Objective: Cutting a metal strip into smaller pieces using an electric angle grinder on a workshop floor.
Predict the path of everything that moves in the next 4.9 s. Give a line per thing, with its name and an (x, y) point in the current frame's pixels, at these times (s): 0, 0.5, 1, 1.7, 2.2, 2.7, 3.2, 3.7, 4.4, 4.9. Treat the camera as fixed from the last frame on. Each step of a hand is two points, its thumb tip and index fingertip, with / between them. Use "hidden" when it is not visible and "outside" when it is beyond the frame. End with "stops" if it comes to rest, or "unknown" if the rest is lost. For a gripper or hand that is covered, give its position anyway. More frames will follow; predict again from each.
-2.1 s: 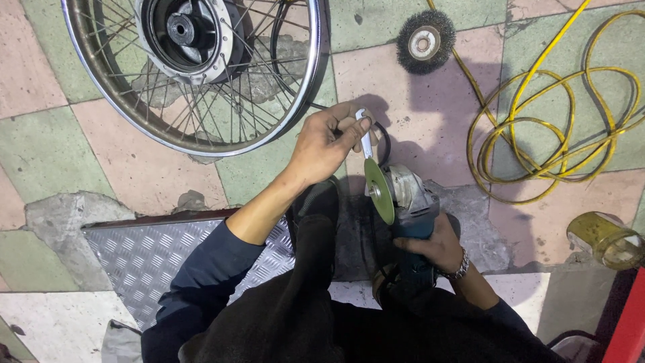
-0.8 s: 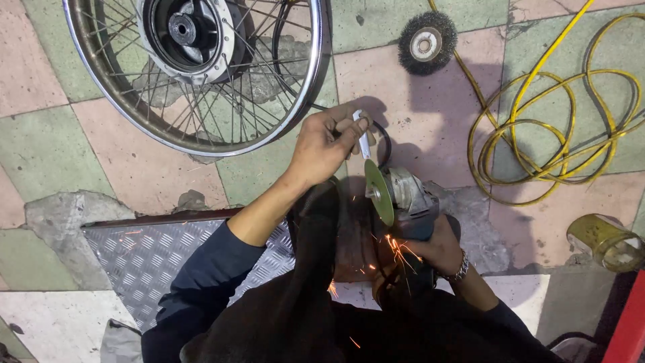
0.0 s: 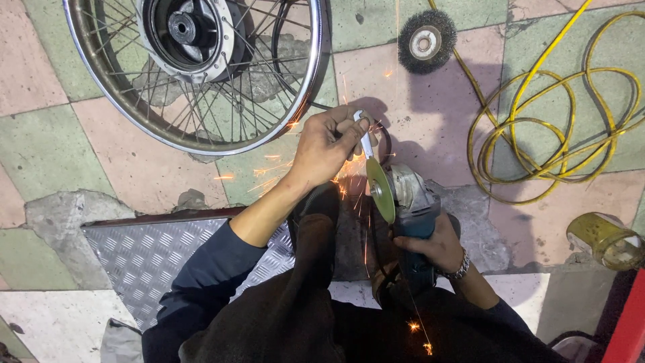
left hand: (365, 123)/(368, 117) (368, 122)/(370, 118) (365, 120)/(367, 115) (360, 121)/(367, 120) (363, 108)/(364, 118) (365, 111)/(379, 109) (373, 120)/(388, 120) (358, 114)/(354, 122) (367, 113)/(356, 133) (371, 118)/(361, 139)

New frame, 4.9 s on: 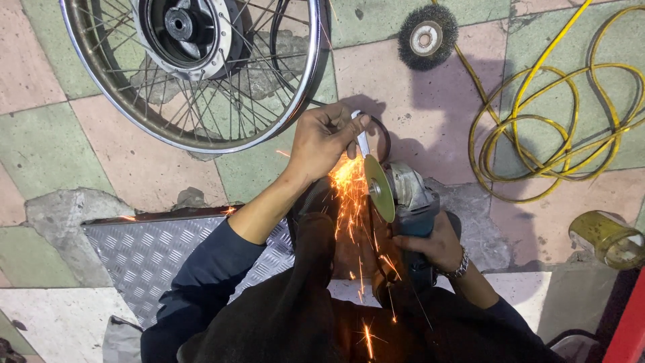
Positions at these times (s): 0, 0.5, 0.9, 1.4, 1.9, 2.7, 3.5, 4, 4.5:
small flat silver metal wrench: (361, 134) (361, 136) (278, 92) (278, 81) (299, 92) (340, 115) (363, 136) stops
left hand: (370, 117)/(360, 137) (370, 117)/(361, 136) (274, 78)/(277, 92) (281, 81)/(280, 75) (303, 88)/(301, 86) (341, 105)/(339, 112) (366, 125)/(363, 129) stops
right hand: (390, 244)/(397, 229) (392, 243)/(398, 228) (400, 236)/(408, 221) (395, 238)/(401, 213) (402, 237)/(408, 213) (392, 241)/(402, 220) (391, 241)/(396, 220) (389, 245)/(397, 223) (387, 246)/(396, 226)

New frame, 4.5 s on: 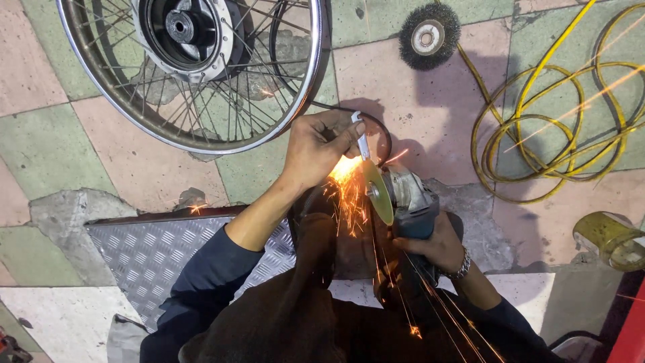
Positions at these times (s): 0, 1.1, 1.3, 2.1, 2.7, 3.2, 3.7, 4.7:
small flat silver metal wrench: (361, 136) (356, 131) (344, 119) (357, 134) (358, 139) stops
left hand: (364, 125)/(361, 133) (359, 120)/(356, 126) (343, 107)/(344, 115) (357, 120)/(368, 123) (360, 125)/(368, 131) (363, 124)/(372, 125) (367, 122)/(377, 126) (363, 124)/(370, 124)

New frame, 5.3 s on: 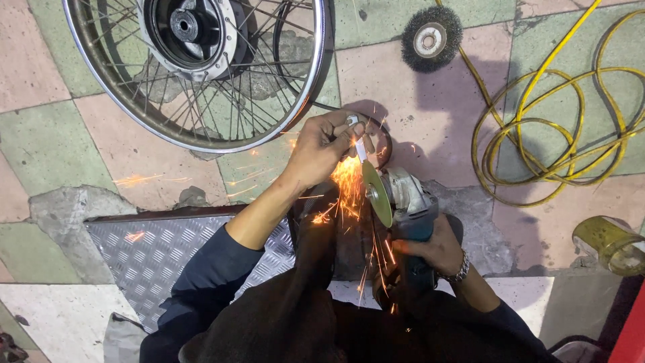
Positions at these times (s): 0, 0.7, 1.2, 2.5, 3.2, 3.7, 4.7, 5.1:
angle grinder with green disc: (411, 216) (422, 200) (422, 198) (419, 217) stops
small flat silver metal wrench: (358, 140) (265, 94) (280, 91) (350, 130) (361, 139) (361, 139) (361, 140) (349, 126)
left hand: (359, 128)/(366, 130) (261, 82)/(269, 90) (286, 91)/(287, 84) (348, 113)/(351, 127) (364, 122)/(362, 137) (363, 124)/(365, 130) (366, 120)/(361, 138) (353, 110)/(356, 121)
right hand: (392, 246)/(396, 227) (398, 226)/(407, 200) (401, 221)/(408, 192) (398, 246)/(406, 214) (393, 248)/(401, 219) (397, 252)/(404, 229) (392, 251)/(401, 232) (398, 244)/(409, 216)

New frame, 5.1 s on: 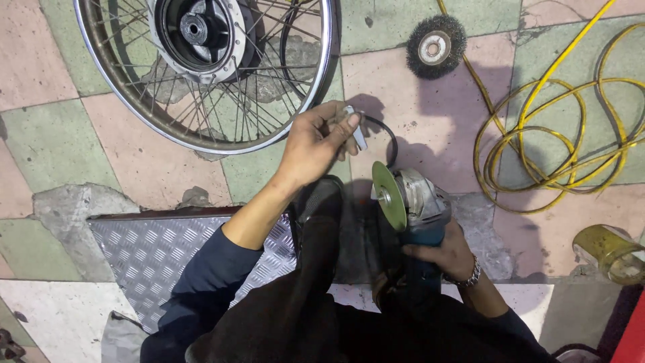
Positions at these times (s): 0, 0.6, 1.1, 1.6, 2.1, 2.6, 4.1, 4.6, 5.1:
small flat silver metal wrench: (356, 129) (359, 132) (365, 138) (365, 141) (365, 141) (361, 137) (364, 142) (358, 136) (363, 140)
left hand: (360, 114)/(362, 125) (361, 116)/(376, 115) (367, 123)/(379, 123) (369, 124)/(383, 128) (369, 125)/(381, 125) (363, 121)/(375, 121) (369, 125)/(381, 125) (361, 120)/(373, 118) (367, 125)/(379, 121)
right hand: (400, 247)/(411, 220) (396, 249)/(403, 223) (397, 247)/(403, 222) (396, 248)/(404, 235) (396, 250)/(401, 230) (393, 251)/(403, 224) (393, 250)/(400, 231) (398, 250)/(405, 226) (397, 249)/(402, 224)

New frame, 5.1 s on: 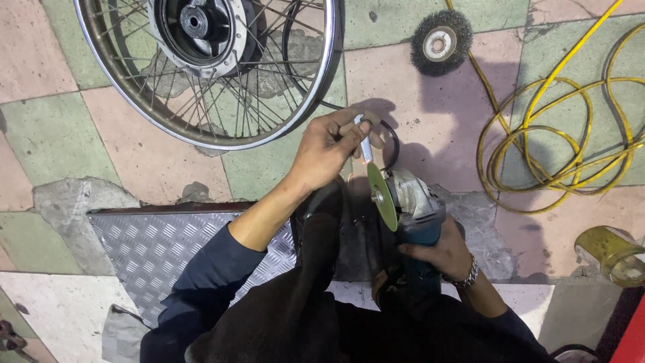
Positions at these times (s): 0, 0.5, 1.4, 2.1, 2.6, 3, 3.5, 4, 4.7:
angle grinder with green disc: (417, 220) (432, 195) (429, 192) (419, 196) (420, 201) (416, 206) (400, 212) stops
small flat silver metal wrench: (364, 139) (238, 113) (250, 138) hidden hidden (263, 126) (308, 144) (316, 148) (320, 151)
left hand: (369, 123)/(381, 119) (241, 109)/(245, 103) (260, 128)/(259, 118) (280, 145)/(279, 129) (264, 132)/(263, 125) (251, 118)/(257, 117) (303, 132)/(310, 131) (310, 136)/(316, 134) (314, 138)/(316, 150)
right hand: (397, 249)/(403, 223) (421, 213)/(432, 187) (420, 215)/(421, 176) (397, 220)/(395, 188) (396, 227)/(398, 187) (389, 236)/(393, 196) (384, 247)/(388, 209) (384, 243)/(389, 203) (384, 245)/(387, 208)

